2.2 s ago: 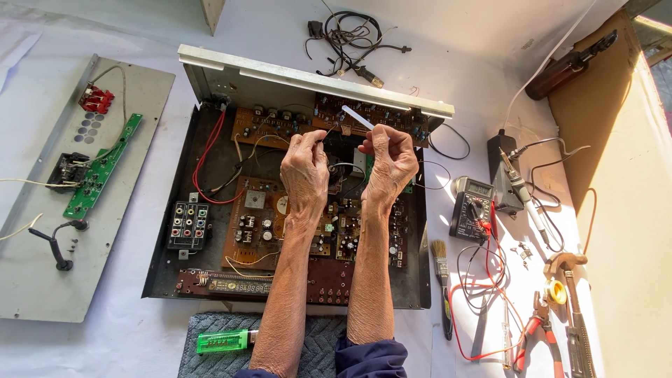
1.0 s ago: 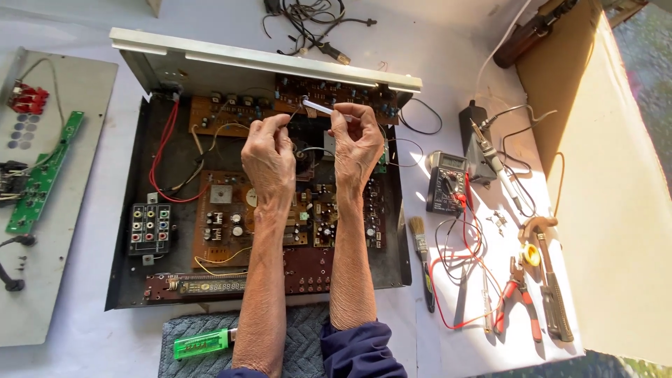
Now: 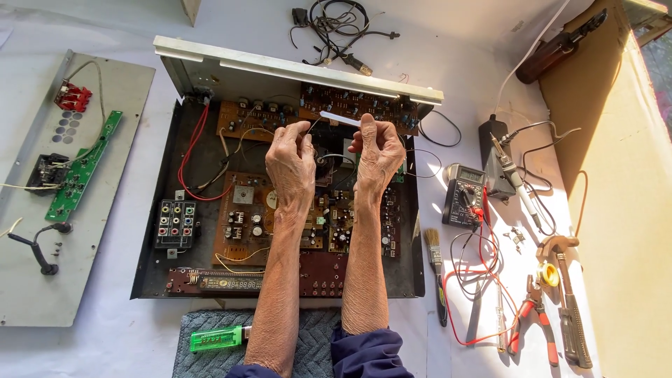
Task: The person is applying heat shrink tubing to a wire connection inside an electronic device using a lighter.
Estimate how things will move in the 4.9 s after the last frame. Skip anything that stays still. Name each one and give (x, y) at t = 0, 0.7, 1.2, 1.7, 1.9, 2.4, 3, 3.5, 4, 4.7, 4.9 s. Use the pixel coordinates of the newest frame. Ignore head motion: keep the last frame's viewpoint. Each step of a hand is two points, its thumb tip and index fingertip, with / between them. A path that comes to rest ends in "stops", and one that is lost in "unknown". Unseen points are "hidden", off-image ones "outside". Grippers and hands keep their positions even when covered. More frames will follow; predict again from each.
right hand: (365, 115)/(360, 129) (337, 128)/(347, 122) (354, 117)/(350, 131) (358, 115)/(347, 136) (359, 115)/(350, 133) (350, 116)/(353, 123) (342, 124)/(351, 118) (344, 119)/(355, 117) (346, 118)/(356, 115) stops

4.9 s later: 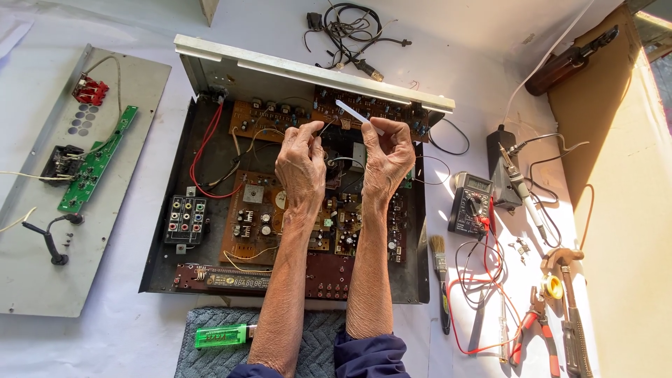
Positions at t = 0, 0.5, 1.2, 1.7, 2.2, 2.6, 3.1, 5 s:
thin flat silver blade: (353, 112) (356, 112) (358, 110) (365, 107) (370, 106) (371, 108) (371, 111) (570, 330)
thin grey insulated wire: (323, 129) (327, 128) (329, 125) (327, 127) (311, 150) stops
left hand: (316, 138)/(322, 125) (317, 139)/(326, 129) (316, 139)/(326, 130) (317, 139)/(324, 128) (269, 130)/(264, 108) (259, 144)/(259, 126) (434, 218)/(441, 206) unknown
right hand: (362, 121)/(373, 119) (367, 121)/(378, 119) (369, 123)/(379, 120) (373, 119)/(385, 117) (381, 118)/(390, 118) (386, 122)/(392, 120) (389, 126)/(387, 127) (572, 345)/(580, 349)

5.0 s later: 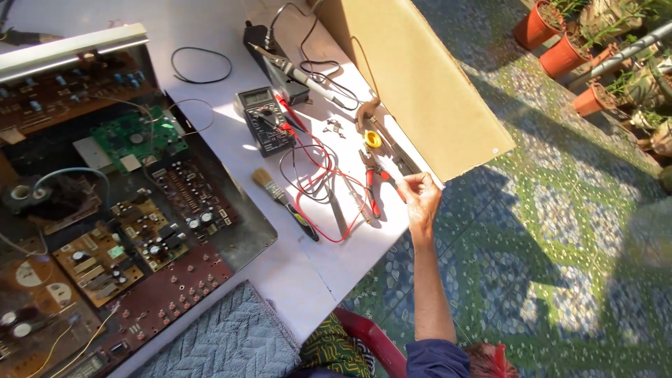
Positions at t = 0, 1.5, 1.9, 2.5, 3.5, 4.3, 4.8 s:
thin grey insulated wire: outside outside outside outside (30, 212) outside (13, 238)
right hand: (398, 180)/(403, 179) (403, 186)/(405, 181) (379, 178)/(378, 173) (93, 196)/(83, 191) outside/(8, 211) outside/(19, 243) outside/(0, 194)

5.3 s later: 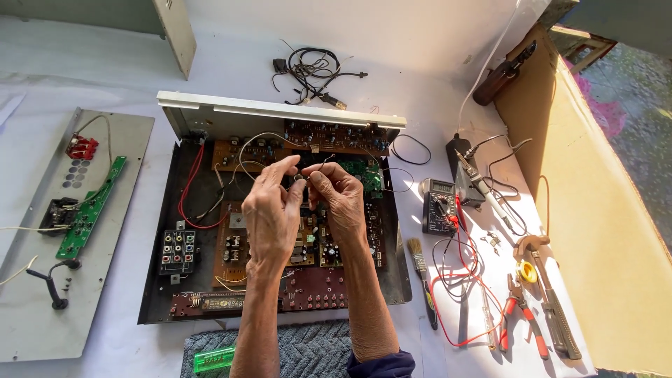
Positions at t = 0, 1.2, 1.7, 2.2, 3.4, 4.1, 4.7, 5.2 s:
thin grey insulated wire: (298, 175) (291, 187) (286, 169) (288, 184) (291, 193) (286, 182) stops
left hand: (299, 177)/(297, 158) (284, 190)/(282, 193) (276, 182)/(278, 182) (277, 188)/(280, 188) (278, 188)/(280, 191) (275, 183)/(276, 185) stops

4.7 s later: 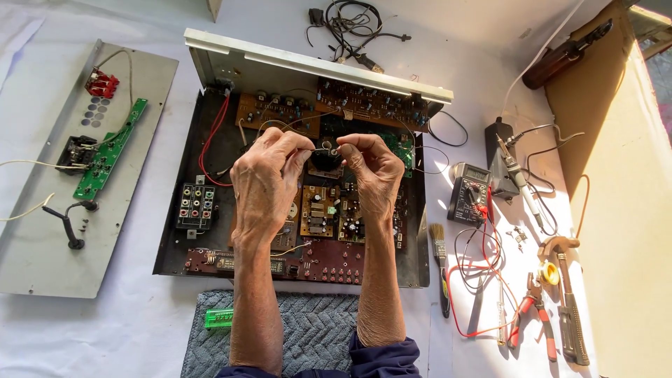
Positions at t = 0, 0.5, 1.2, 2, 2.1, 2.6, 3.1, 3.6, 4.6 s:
thin grey insulated wire: (317, 150) (317, 150) (316, 153) (315, 146) (317, 147) (316, 149) (317, 152) (317, 150) (322, 172)
left hand: (306, 147)/(312, 152) (306, 148)/(311, 153) (308, 149)/(312, 155) (305, 144)/(308, 151) (307, 144)/(310, 152) (308, 146)/(310, 152) (309, 148)/(312, 154) (308, 150)/(310, 155) (318, 174)/(318, 176)
right hand: (340, 144)/(340, 140) (326, 154)/(328, 151) (327, 154)/(328, 155) (326, 147)/(330, 134) (323, 148)/(326, 138) (323, 149)/(324, 143) (321, 154)/(323, 150) (331, 146)/(328, 148) (327, 173)/(324, 174)

